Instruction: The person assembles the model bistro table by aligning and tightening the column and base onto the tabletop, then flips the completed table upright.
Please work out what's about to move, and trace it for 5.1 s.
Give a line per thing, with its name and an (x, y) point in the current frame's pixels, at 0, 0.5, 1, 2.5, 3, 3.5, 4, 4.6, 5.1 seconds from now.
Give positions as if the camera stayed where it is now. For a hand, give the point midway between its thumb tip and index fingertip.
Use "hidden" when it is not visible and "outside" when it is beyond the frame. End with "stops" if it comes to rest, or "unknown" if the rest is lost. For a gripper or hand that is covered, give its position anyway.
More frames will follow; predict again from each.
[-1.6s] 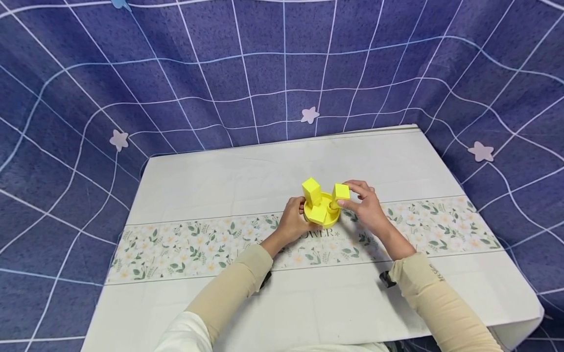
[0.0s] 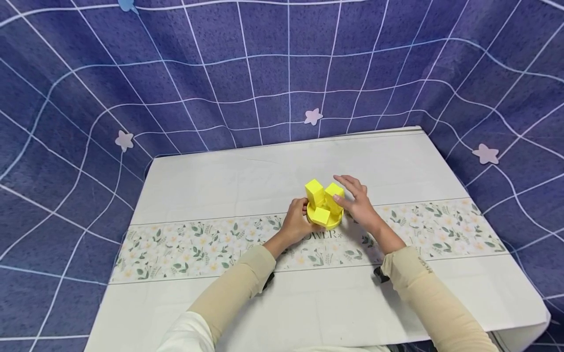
right hand: (328, 187) (333, 191) (333, 190) (330, 200) (325, 195) (324, 192) (330, 191) (331, 194) (334, 197)

